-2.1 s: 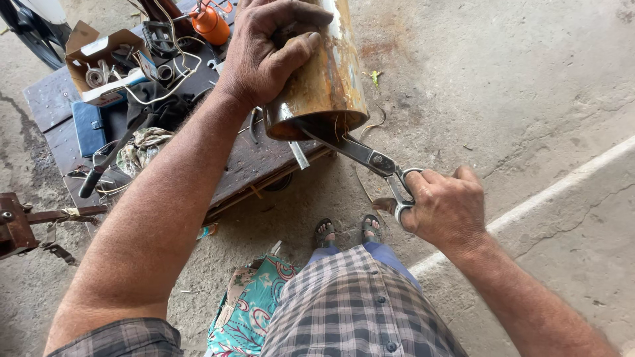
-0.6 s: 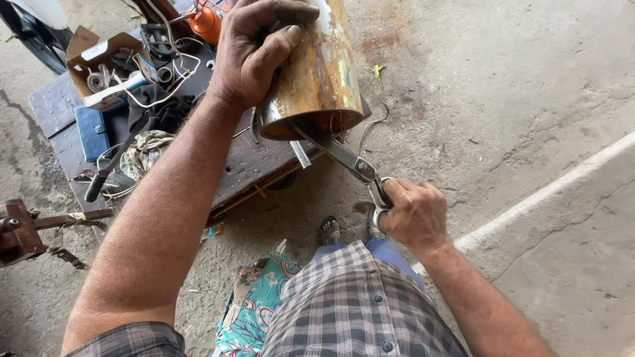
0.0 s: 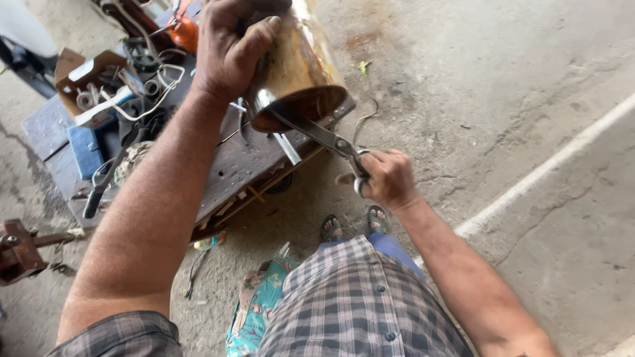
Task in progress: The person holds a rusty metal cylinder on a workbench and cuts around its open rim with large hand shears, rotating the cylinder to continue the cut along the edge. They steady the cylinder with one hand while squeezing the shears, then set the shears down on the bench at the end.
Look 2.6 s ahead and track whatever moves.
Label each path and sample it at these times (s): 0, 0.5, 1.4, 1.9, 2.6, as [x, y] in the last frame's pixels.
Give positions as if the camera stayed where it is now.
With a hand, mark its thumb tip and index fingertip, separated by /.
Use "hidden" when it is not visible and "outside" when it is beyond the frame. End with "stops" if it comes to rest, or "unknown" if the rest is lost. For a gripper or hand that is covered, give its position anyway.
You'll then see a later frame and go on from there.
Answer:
rusty metal cylinder: [288, 55] [282, 29] [255, 4] outside [251, 5]
large metal shears: [341, 147] [332, 139] [462, 216] [477, 210] [477, 207]
dark brown swivel stand: hidden hidden [318, 109] [330, 99] [328, 99]
left hand: [270, 30]/[277, 11] [276, 18]/outside [269, 119]/[248, 108] [269, 91]/[244, 90] [259, 81]/[244, 84]
right hand: [335, 180]/[367, 172] [315, 160]/[339, 154] [455, 234]/[470, 231] [467, 229]/[474, 216] [471, 223]/[472, 210]

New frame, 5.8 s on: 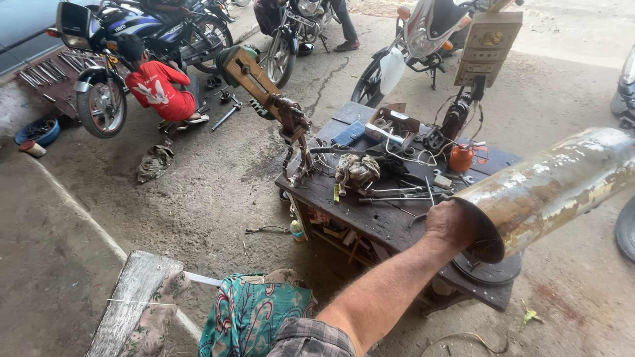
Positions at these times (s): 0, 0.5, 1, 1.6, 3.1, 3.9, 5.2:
rusty metal cylinder: [556, 188] [555, 191] [546, 197] [554, 196] [539, 215] [526, 180] [549, 202]
dark brown swivel stand: [486, 266] [485, 268] [487, 270] [487, 269] [475, 272] [501, 246] [487, 265]
left hand: [478, 221]/[461, 219] [479, 228]/[472, 224] [423, 298]/[407, 291] [477, 192]/[485, 187] [462, 235]/[469, 226] [443, 129]/[433, 131] [497, 213]/[558, 208]

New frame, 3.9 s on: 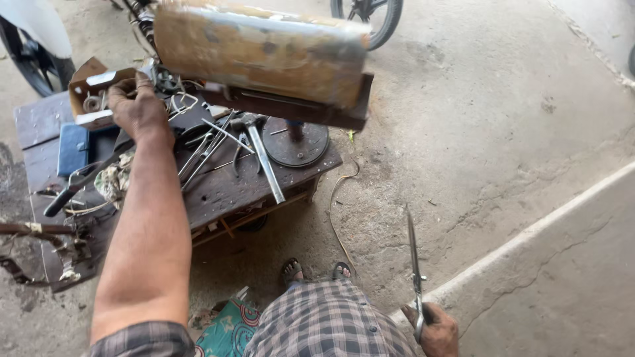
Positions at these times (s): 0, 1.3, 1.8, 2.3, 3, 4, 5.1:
rusty metal cylinder: [260, 55] [285, 64] [286, 67] [275, 42] [276, 44] [269, 36] [269, 36]
large metal shears: [417, 281] [390, 168] [385, 150] [378, 162] [361, 168] [403, 157] [378, 141]
dark brown swivel stand: [296, 124] [298, 152] [291, 148] stops
left hand: [140, 62]/[134, 71] [267, 109]/[297, 65] [326, 63]/[324, 50] [317, 68]/[317, 63] [302, 72]/[307, 61] [292, 138]/[290, 137] [271, 194]/[268, 189]
right hand: [405, 309]/[413, 308] [405, 212]/[437, 176] [426, 200]/[454, 162] [404, 186]/[429, 158] [358, 191]/[369, 180] [412, 187]/[438, 163] [396, 172]/[417, 145]

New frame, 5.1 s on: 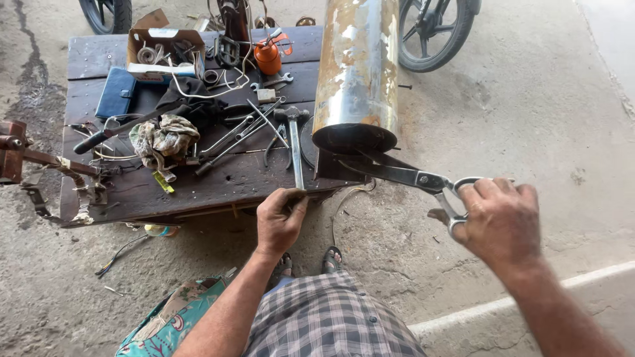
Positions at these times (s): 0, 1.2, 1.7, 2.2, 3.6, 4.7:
large metal shears: [427, 180] [375, 199] [422, 214] [422, 194] [389, 190] [367, 173]
left hand: [304, 199]/[303, 194] [299, 197]/[295, 190] [338, 144]/[332, 140] [316, 171]/[320, 178] [310, 144]/[305, 133] [323, 150]/[323, 139]
right hand: [436, 217]/[466, 197] [370, 231]/[387, 213] [409, 244]/[429, 230] [423, 227]/[451, 211] [385, 218]/[398, 201] [373, 205]/[387, 200]

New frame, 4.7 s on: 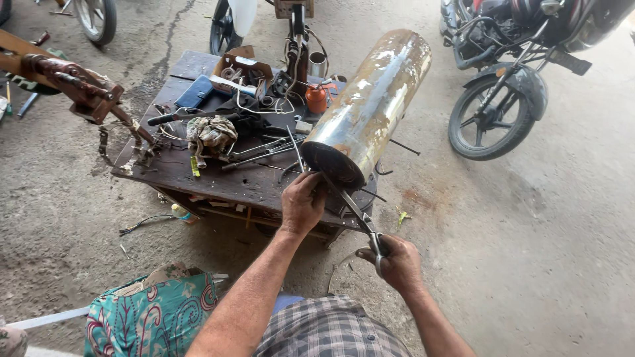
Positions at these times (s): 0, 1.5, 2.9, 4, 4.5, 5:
rusty metal cylinder: [371, 104] [374, 103] [371, 110] [361, 111] stops
large metal shears: [365, 222] [395, 307] [411, 271] [412, 248] [415, 248] [413, 259]
dark brown swivel stand: [349, 198] [337, 198] [332, 204] stops
left hand: [324, 183]/[327, 174] [337, 161]/[337, 116] [364, 189]/[393, 169] [366, 179]/[388, 176] [361, 176]/[382, 179] [362, 172]/[374, 176]
right hand: [360, 254]/[376, 256] [371, 325]/[385, 333] [404, 306]/[445, 304] [413, 300]/[448, 283] [412, 288]/[440, 275] [430, 293]/[433, 279]

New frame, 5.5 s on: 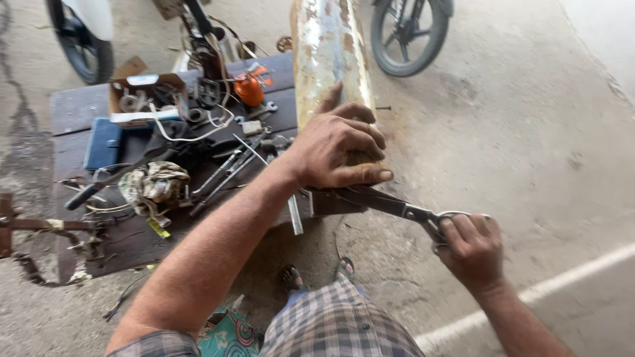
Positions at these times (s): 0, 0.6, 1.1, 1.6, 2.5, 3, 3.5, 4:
large metal shears: [415, 213] [400, 217] [373, 209] [405, 243] [411, 247] [424, 243] [411, 232] [312, 220]
left hand: [386, 179]/[374, 163] [378, 184]/[370, 165] [376, 176]/[370, 163] [367, 152]/[361, 153] [331, 182]/[320, 186] [326, 218]/[320, 224] [295, 243]/[285, 236] [284, 254]/[275, 247]
right hand: [438, 230]/[444, 227] [417, 230]/[423, 232] [387, 227]/[395, 220] [411, 263]/[423, 256] [418, 271]/[428, 259] [433, 268]/[441, 257] [420, 262]/[426, 253] [322, 238]/[323, 244]

